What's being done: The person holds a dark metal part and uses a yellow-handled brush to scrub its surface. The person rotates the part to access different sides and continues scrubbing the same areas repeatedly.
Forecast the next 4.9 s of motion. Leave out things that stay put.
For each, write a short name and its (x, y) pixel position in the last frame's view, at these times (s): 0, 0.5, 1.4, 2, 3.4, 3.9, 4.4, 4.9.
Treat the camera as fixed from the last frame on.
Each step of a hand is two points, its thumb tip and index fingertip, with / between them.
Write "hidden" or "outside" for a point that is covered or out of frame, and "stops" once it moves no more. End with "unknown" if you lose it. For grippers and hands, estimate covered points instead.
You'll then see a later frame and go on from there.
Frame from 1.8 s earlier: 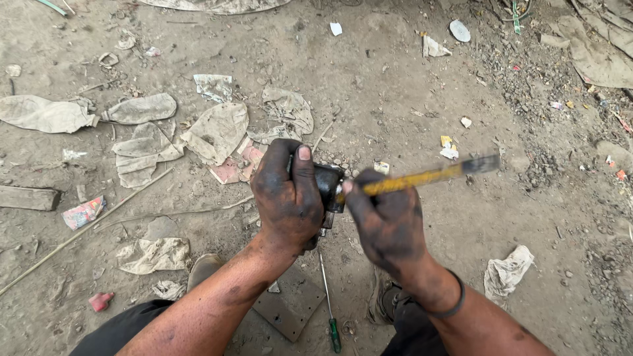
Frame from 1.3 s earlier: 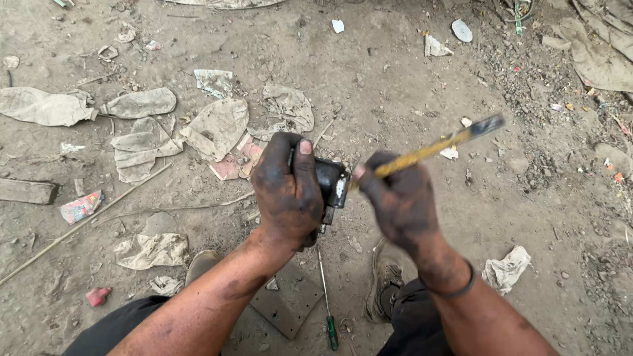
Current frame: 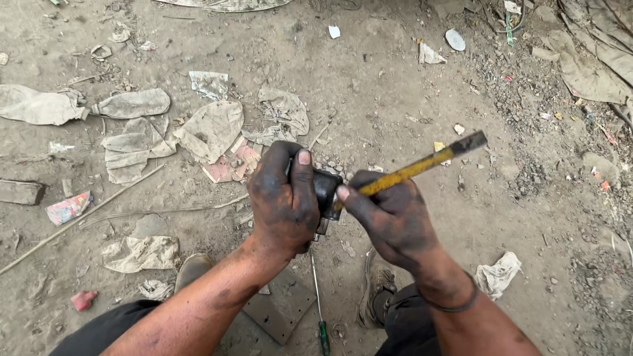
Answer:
dark metal part: (321, 197) (320, 197) (319, 189) (314, 183) (314, 195) (323, 193) (325, 191) (319, 191)
thin yellow-handled brush with dark end: (410, 171) (411, 181) (435, 180) (413, 175) hidden (351, 196) (361, 206) (370, 215)
left hand: (304, 149)/(304, 156) (301, 148)/(301, 158) (296, 145)/(300, 157) (292, 141)/(289, 146) (308, 154)/(284, 154) (317, 155)/(295, 156) (314, 158)/(303, 161) (303, 151)/(296, 156)
right hand: (346, 184)/(359, 205) (342, 192)/(357, 211) (352, 184)/(349, 197) (358, 209)/(349, 214) (333, 257)/(338, 247) (358, 220)/(352, 166) (369, 227)/(354, 170) (383, 240)/(364, 180)

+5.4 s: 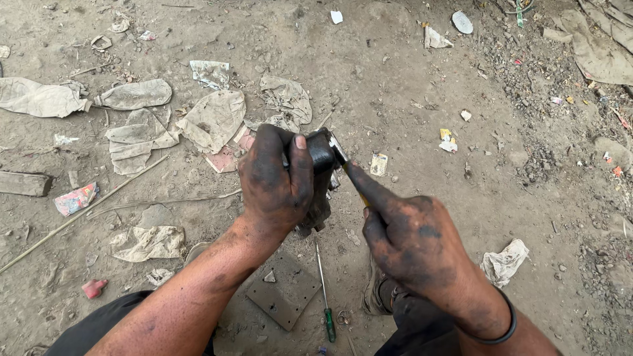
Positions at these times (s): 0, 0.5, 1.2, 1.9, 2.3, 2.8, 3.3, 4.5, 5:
dark metal part: (318, 176) (302, 173) (320, 185) (315, 188) (304, 182) (312, 181) (306, 180) (303, 188) (303, 192)
thin yellow-handled brush with dark end: (365, 201) (391, 158) (434, 188) (425, 218) (427, 210) (410, 220) (411, 206) (417, 161) (418, 169)
left hand: (300, 139)/(291, 148) (275, 122)/(270, 131) (312, 146)/(304, 152) (309, 140)/(301, 150) (297, 124)/(290, 135) (296, 126)/(295, 138) (297, 125)/(288, 139) (295, 138)/(290, 148) (297, 142)/(294, 156)
right hand: (369, 214)/(354, 162) (390, 176)/(391, 150) (373, 173)/(368, 179) (362, 200)/(370, 207) (374, 185)/(367, 183) (346, 185)/(338, 200) (350, 177)/(353, 189) (363, 161)/(359, 176) (356, 170)/(354, 183)

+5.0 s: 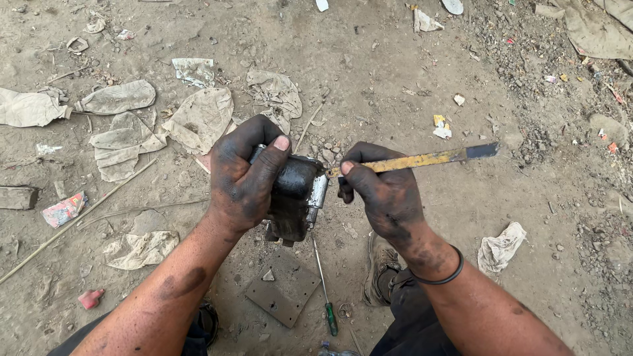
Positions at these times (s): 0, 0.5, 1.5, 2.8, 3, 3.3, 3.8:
thin yellow-handled brush with dark end: (412, 161) (415, 159) (404, 143) (377, 152) (409, 167) (388, 174) (395, 190)
left hand: (284, 139)/(282, 154) (294, 140)/(289, 152) (280, 136)/(275, 152) (282, 144)/(281, 161) (273, 134)/(272, 152) (263, 128)/(266, 145) (269, 132)/(268, 150)
right hand: (348, 165)/(347, 178) (342, 164)/(336, 182) (348, 148)/(346, 168) (334, 162)/(331, 177) (342, 159)/(339, 171) (329, 163)/(325, 172) (336, 175)/(333, 184)

